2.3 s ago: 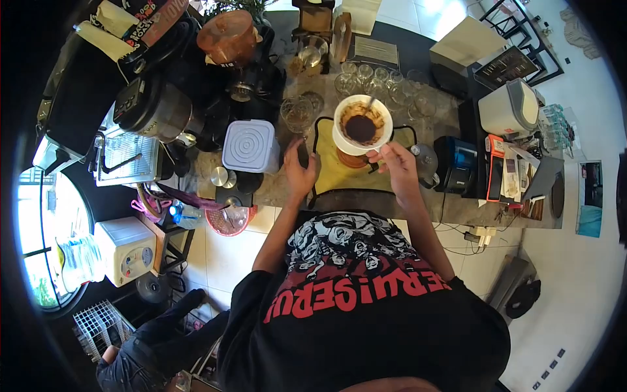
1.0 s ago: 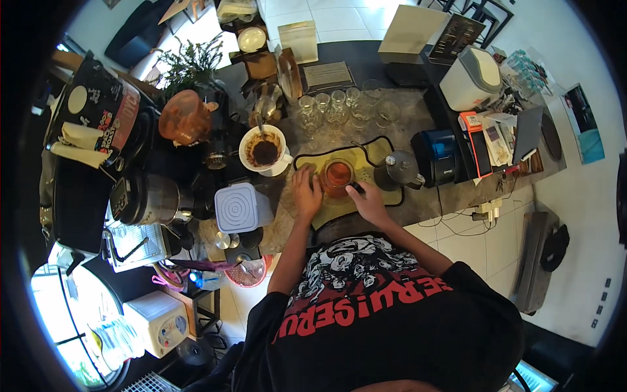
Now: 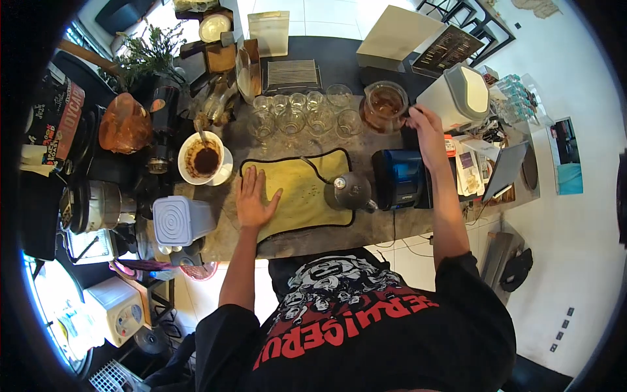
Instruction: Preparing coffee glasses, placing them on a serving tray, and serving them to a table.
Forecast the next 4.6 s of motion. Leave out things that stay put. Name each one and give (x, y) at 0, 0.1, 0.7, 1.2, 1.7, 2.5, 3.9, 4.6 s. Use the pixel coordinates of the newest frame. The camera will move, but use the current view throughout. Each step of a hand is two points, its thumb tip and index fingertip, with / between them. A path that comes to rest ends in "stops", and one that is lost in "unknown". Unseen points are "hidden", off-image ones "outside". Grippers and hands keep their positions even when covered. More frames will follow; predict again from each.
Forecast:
glass coffee carafe: (384, 106) (383, 97) (369, 93) (368, 93) (367, 92) (366, 89) (379, 108) (380, 105)
right hand: (411, 110)/(409, 118) (404, 97)/(403, 104) (376, 87)/(376, 87) (373, 88)/(375, 85) (373, 87)/(373, 82) (368, 88)/(372, 86) (379, 118)/(381, 113) (378, 115)/(383, 111)

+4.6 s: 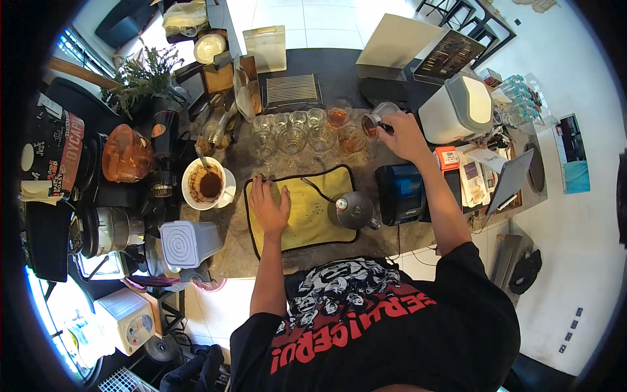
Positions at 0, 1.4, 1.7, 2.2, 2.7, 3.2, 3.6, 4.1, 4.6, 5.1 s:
glass coffee carafe: (380, 120) (383, 122) (380, 123) (353, 114) (349, 107) stops
right hand: (378, 131)/(383, 126) (384, 134)/(388, 125) (387, 127)/(391, 121) (358, 129)/(362, 119) (352, 130)/(356, 122) (349, 132)/(353, 125) (351, 134)/(353, 128) (351, 133)/(354, 127) (351, 133)/(355, 128) (350, 130)/(356, 123)

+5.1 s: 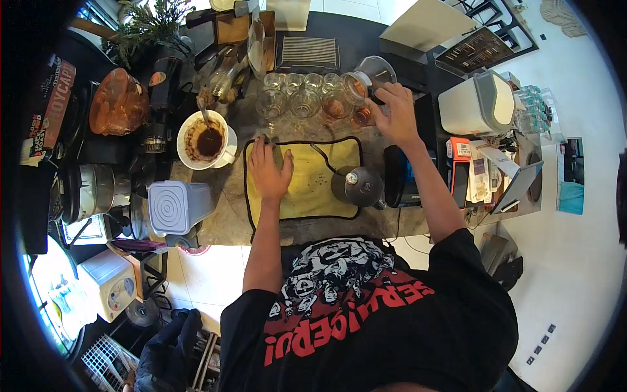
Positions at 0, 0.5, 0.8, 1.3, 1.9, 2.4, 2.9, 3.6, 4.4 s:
white coffee dripper with filter: (205, 140) (205, 140) (205, 140) (205, 140) (205, 140) (205, 140) (207, 137) (208, 138) (281, 173)
glass coffee carafe: (370, 78) (341, 75) (320, 76) (313, 85) (317, 75) (344, 119) (292, 195) (284, 187) (293, 198)
metal spoon: (204, 113) (204, 113) (204, 113) (204, 113) (204, 113) (204, 113) (203, 109) (206, 110) (286, 148)
left hand: (288, 151)/(274, 145) (288, 152)/(275, 145) (287, 152)/(274, 145) (287, 152)/(274, 145) (286, 151)/(274, 144) (209, 141)/(173, 129) (228, 142)/(167, 117) (230, 145)/(167, 109) (300, 189)/(254, 137)
right hand: (368, 103)/(376, 97) (341, 106)/(350, 103) (324, 110)/(330, 106) (332, 115)/(329, 113) (333, 110)/(336, 107) (358, 123)/(350, 133) (299, 190)/(298, 196) (289, 188)/(291, 192) (359, 227)/(354, 207)

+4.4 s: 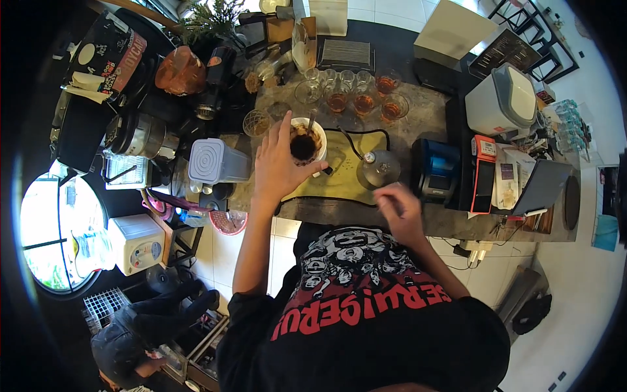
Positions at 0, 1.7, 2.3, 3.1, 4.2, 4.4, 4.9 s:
dark gooseneck kettle: (379, 170) (381, 186) (370, 175) stops
round brown serving tray: (571, 203) (571, 203) (571, 203) (571, 203) (572, 207) (569, 200) (564, 222)
metal spoon: (311, 122) (283, 129) (272, 128) stops
left hand: (321, 162)/(286, 111) (289, 136)/(289, 128) (268, 169)/(270, 181) (461, 325)/(463, 322) (514, 282)/(511, 286) (504, 301)/(504, 302) (482, 325)/(484, 323)
right hand: (374, 209)/(373, 190) (419, 204)/(417, 215) (382, 194)/(378, 197) (463, 329)/(459, 318) (555, 212)/(558, 210) (554, 206)/(556, 206) (556, 238)/(556, 232)

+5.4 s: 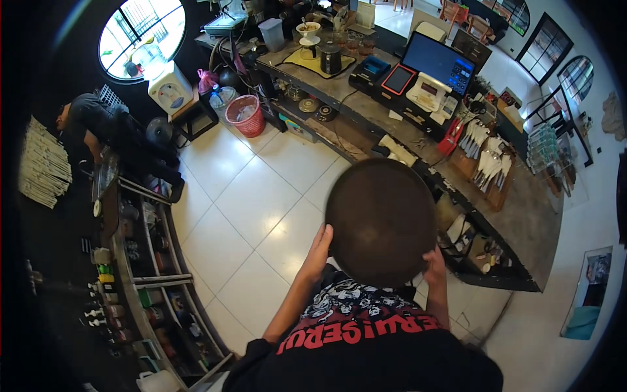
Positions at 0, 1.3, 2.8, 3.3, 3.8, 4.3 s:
round brown serving tray: (381, 222) (280, 81) (288, 84) stops
small clear drinking glass: hidden (372, 55) (293, 70) (294, 79) stops
left hand: (327, 224)/(335, 221) (249, 114)/(258, 117) (268, 112)/(272, 115) stops
right hand: (425, 258)/(425, 235) (364, 62)/(383, 51) (296, 75)/(290, 65) (315, 37)/(314, 39) (350, 52)/(366, 46) (346, 37)/(359, 27)

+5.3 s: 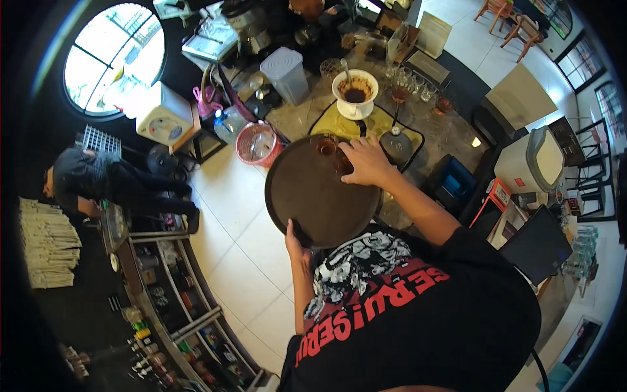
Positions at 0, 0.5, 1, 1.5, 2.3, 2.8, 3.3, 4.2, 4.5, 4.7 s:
round brown serving tray: (322, 191) (325, 195) (327, 194) (324, 195) (324, 198) (327, 196) (326, 197) (327, 200) (336, 194) (334, 198)
small clear drinking glass: (443, 106) (443, 106) (443, 114) (391, 110) (301, 174) (310, 169) (309, 172) (314, 173) (319, 169) (318, 175)
small clear drinking glass: (326, 146) (332, 151) (332, 148) (328, 147) (327, 148) (330, 150) (331, 152) (335, 152) (341, 146) (338, 154)
small clear drinking glass: (345, 163) (356, 170) (357, 166) (353, 167) (355, 164) (355, 168) (356, 170) (362, 166) (370, 164) (366, 172)
small clear drinking glass: (400, 94) (400, 94) (400, 94) (400, 94) (400, 94) (400, 94) (401, 97) (338, 197) (339, 196) (335, 202)
left hand: (289, 219)/(296, 213) (296, 224)/(302, 219) (297, 223)/(304, 217) (299, 229)/(302, 223) (305, 241)/(299, 231) (302, 239)/(301, 228) (299, 234)/(301, 227) (292, 224)/(301, 219) (296, 227)/(303, 223) (302, 231)/(307, 225)
right hand: (346, 179)/(343, 144) (436, 99)/(451, 79) (439, 105)/(453, 89) (423, 101)/(423, 58) (304, 183)/(289, 164) (405, 85)/(423, 72) (395, 95)/(416, 74) (329, 209)/(347, 175) (326, 204)/(338, 191) (328, 208)/(348, 190)

